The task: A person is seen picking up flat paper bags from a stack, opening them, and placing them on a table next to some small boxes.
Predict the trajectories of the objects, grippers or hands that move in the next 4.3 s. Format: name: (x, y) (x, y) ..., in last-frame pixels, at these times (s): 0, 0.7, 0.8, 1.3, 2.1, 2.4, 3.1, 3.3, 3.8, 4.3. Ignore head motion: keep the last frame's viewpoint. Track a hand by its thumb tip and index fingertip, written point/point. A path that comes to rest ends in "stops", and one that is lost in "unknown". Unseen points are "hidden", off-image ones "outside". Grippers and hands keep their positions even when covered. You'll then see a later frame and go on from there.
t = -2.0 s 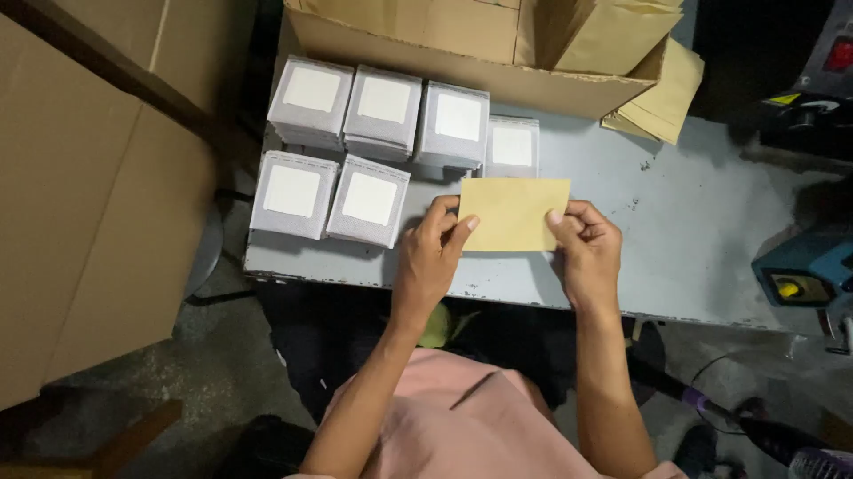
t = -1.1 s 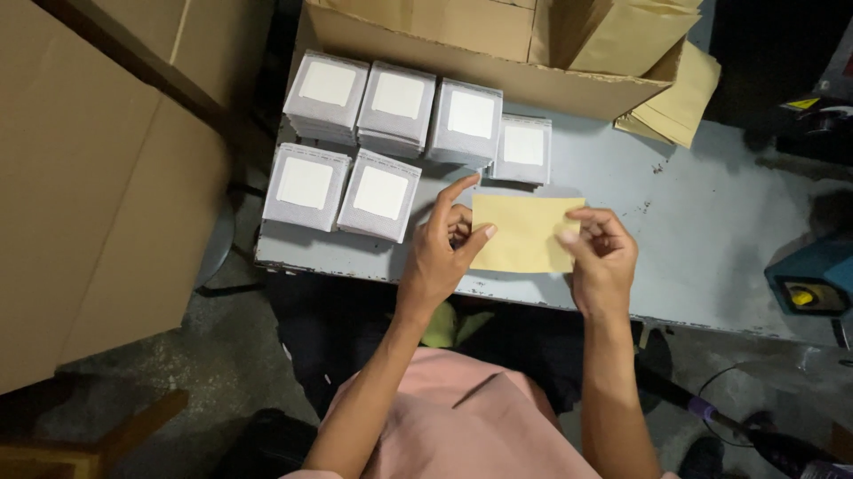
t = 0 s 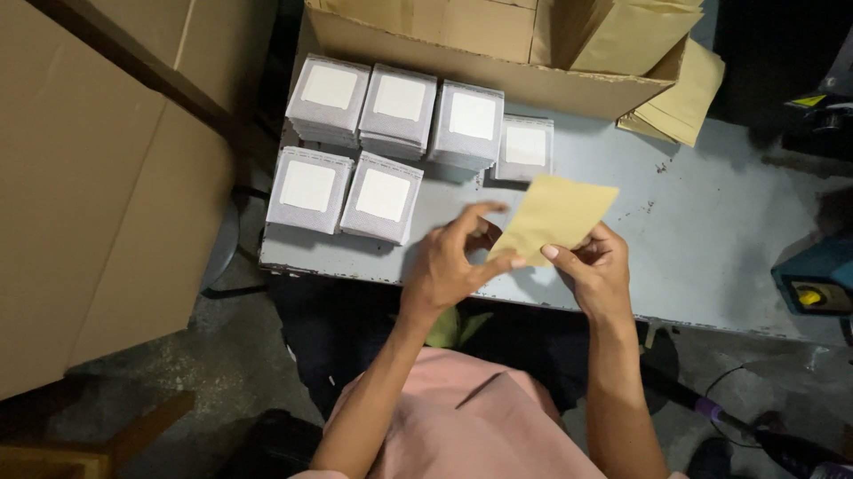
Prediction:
long yellow paper bag: (554, 220) (524, 216) (521, 212) (519, 224) (517, 229) (521, 228) (530, 231) (535, 229) (532, 234) (554, 223)
left hand: (521, 268)/(504, 209) (472, 214)/(468, 214) (468, 214)/(466, 212) (480, 218)/(472, 215) (489, 229)/(470, 212) (495, 230)/(476, 214) (485, 222)/(490, 226) (484, 222)/(494, 228) (479, 225)/(493, 227) (502, 238)/(502, 228)
right hand: (541, 249)/(555, 227) (555, 232)/(558, 237) (561, 224)/(561, 219) (559, 230)/(583, 209) (549, 237)/(573, 215) (550, 228)/(566, 228) (577, 224)/(566, 238) (588, 222)/(572, 233) (583, 219)/(570, 232) (613, 220)/(595, 227)

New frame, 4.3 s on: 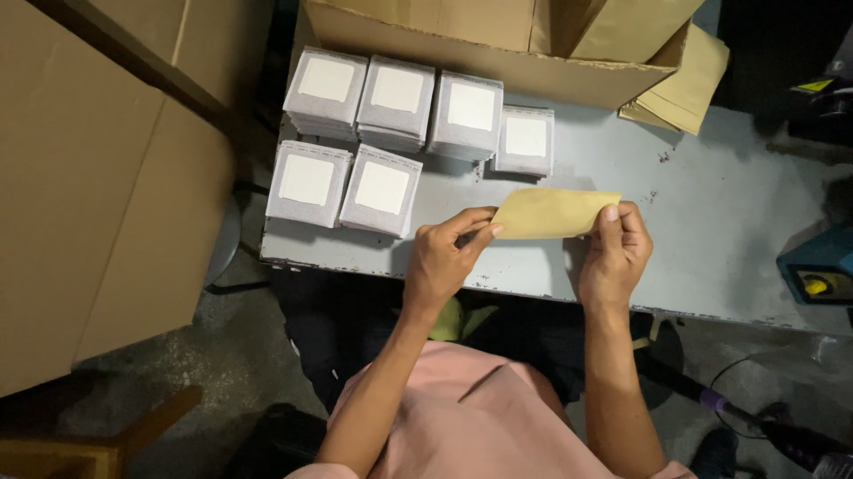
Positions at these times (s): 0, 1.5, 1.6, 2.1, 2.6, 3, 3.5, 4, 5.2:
long yellow paper bag: (553, 213) (583, 198) (549, 222) (483, 235) (488, 244) (490, 221) (504, 215) (506, 215) (535, 202)
flat white sachet: (525, 137) (525, 137) (525, 137) (525, 137) (527, 143) (588, 164) (599, 242) (560, 235) hidden
left hand: (501, 228)/(501, 218) (534, 259)/(474, 185) (569, 283)/(473, 184) (533, 264)/(464, 191) (535, 276)/(480, 212) (499, 217)/(455, 191) (487, 205)/(484, 188) (524, 201)/(462, 192) (478, 211)/(483, 206)
right hand: (614, 209)/(595, 216) (637, 265)/(612, 245) (608, 291)/(590, 254) (634, 215)/(598, 227) (522, 169)/(578, 130) (575, 177)/(597, 160) (587, 242)/(602, 236) (561, 242)/(593, 230) (566, 210)/(596, 174)

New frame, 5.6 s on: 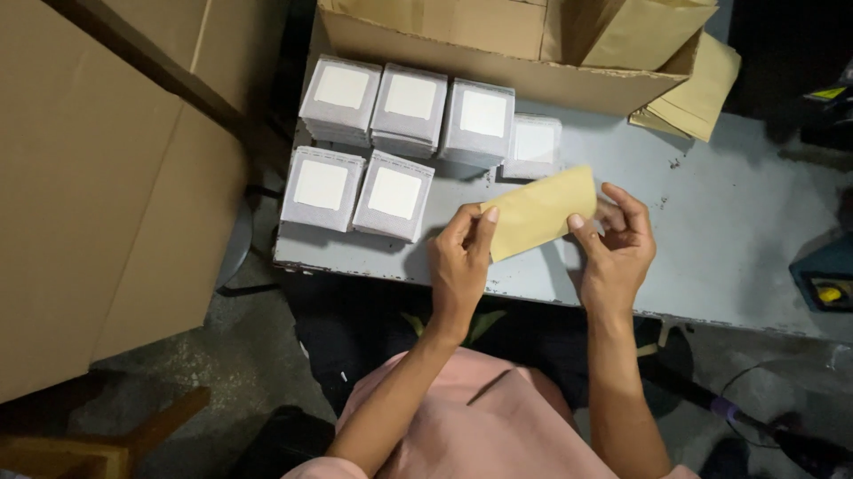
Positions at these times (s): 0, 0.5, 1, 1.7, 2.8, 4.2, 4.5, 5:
long yellow paper bag: (540, 212) (561, 235) (569, 225) (597, 225) (574, 99) (376, 1) outside outside
left hand: (490, 215)/(495, 225) (527, 269)/(509, 264) (530, 258)/(529, 238) (543, 252)/(555, 254) (518, 269)/(525, 247) (323, 43)/outside (331, 65)/outside (498, 225)/(515, 201)
right hand: (571, 218)/(609, 187) (603, 217)/(614, 190) (621, 207)/(602, 193) (613, 228)/(642, 201) (623, 94)/(658, 146) (404, 32)/outside (435, 6)/outside (724, 93)/(729, 102)

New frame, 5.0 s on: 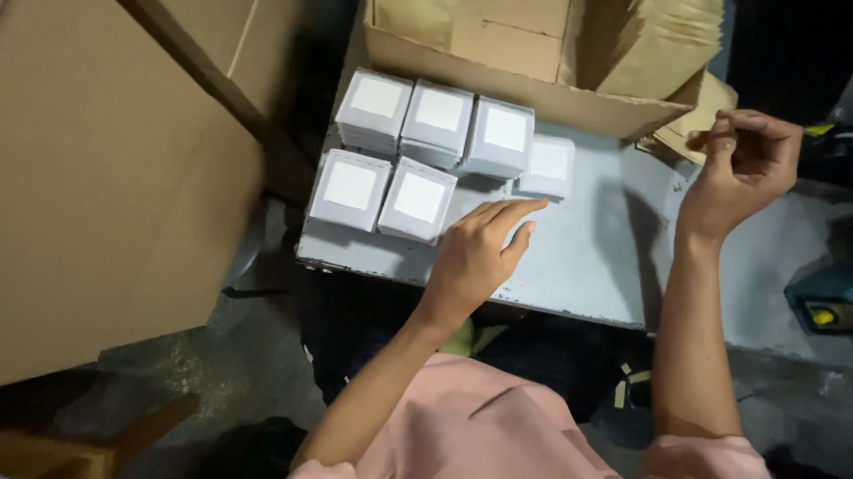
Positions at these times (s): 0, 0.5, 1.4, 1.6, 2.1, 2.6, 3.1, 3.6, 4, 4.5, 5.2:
short yellow paper bag: (706, 110) (706, 110) (703, 115) (694, 125) (558, 227) (550, 228) (566, 225) (555, 243) (546, 234) stops
left hand: (524, 227)/(542, 204) (517, 236)/(527, 224) (517, 238)/(525, 227) (518, 240)/(527, 225) (526, 232)/(514, 212) (515, 222)/(509, 222) (544, 252)/(523, 218) (536, 257)/(517, 255) (523, 242)/(522, 211) (516, 229)/(506, 221) (514, 228)/(500, 222)
right hand: (733, 116)/(738, 125) (668, 154)/(673, 123) (678, 157)/(669, 144) (707, 172)/(699, 147) (584, 233)/(598, 210) (564, 242)/(584, 211) (570, 250)/(596, 242) (579, 241)/(589, 238) (572, 236)/(577, 233) (563, 238)/(573, 227) (566, 240)/(593, 239)

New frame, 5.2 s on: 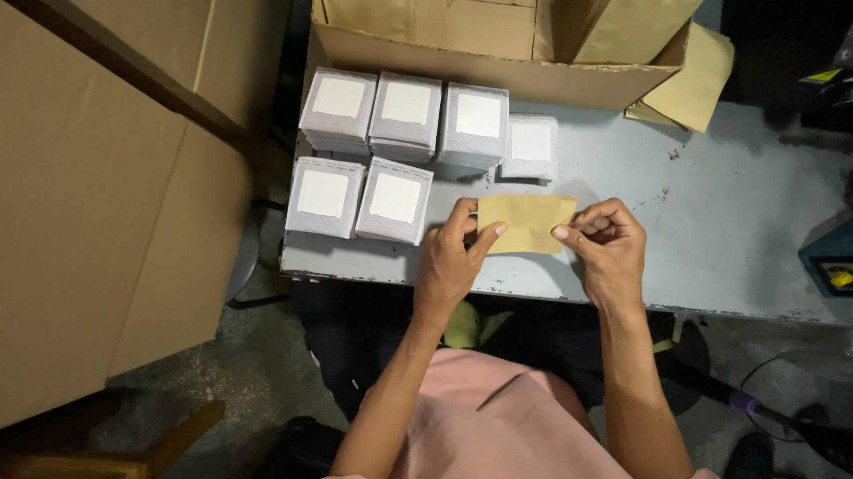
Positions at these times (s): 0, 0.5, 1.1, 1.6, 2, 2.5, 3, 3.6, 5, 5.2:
short yellow paper bag: (525, 224) (526, 224) (531, 220) (537, 219) (534, 221) (547, 220) (541, 229) (539, 234) (502, 224) (503, 228)
left hand: (495, 222)/(481, 216) (497, 225)/(484, 219) (495, 219)/(492, 219) (502, 220)/(499, 219) (497, 223)/(496, 221) (506, 227)/(506, 223) (501, 228)/(507, 236) (507, 232)/(516, 226) (530, 247)/(465, 187) (527, 251)/(463, 193)
right hand: (554, 228)/(582, 224) (551, 229)/(577, 211) (561, 221)/(564, 222) (565, 216)/(568, 220) (562, 223)/(560, 224) (588, 216)/(569, 223) (578, 218)/(557, 219) (571, 220)/(557, 225) (566, 192)/(575, 197) (539, 159)/(570, 152)

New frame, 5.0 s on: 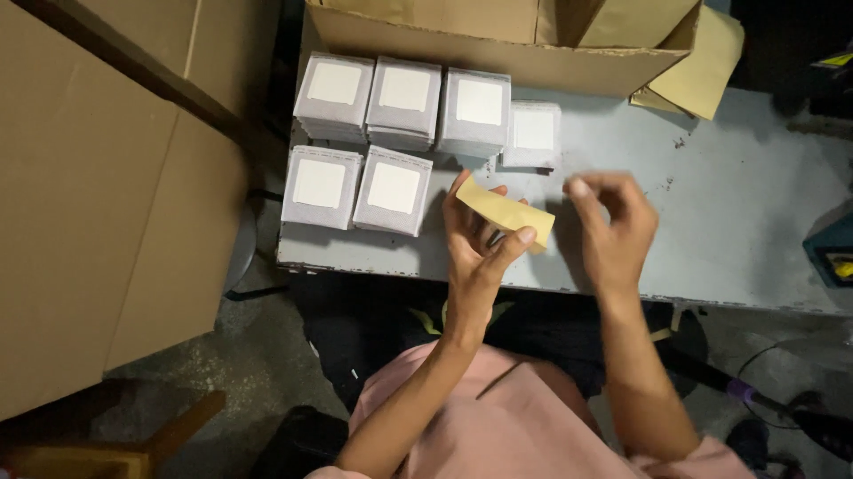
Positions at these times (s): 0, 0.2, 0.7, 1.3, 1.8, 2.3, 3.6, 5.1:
short yellow paper bag: (505, 213) (506, 217) (497, 218) (505, 212) (498, 208) (501, 210) (538, 200) (562, 211)
flat white sachet: (532, 130) (534, 131) (544, 140) (615, 223) (558, 224) (536, 220) hidden hidden
left hand: (534, 236)/(466, 175) (531, 240)/(465, 181) (518, 234)/(456, 186) (487, 206)/(477, 195) (505, 207)/(466, 187) (511, 206)/(469, 190) (515, 219)/(510, 206) (524, 242)/(516, 224)
right hand: (570, 180)/(580, 185) (543, 145)/(575, 138) (539, 165)/(578, 147) (601, 229)/(624, 219) (566, 228)/(569, 222) (555, 225)/(569, 205) (596, 215)/(657, 161) (599, 191)/(589, 192)

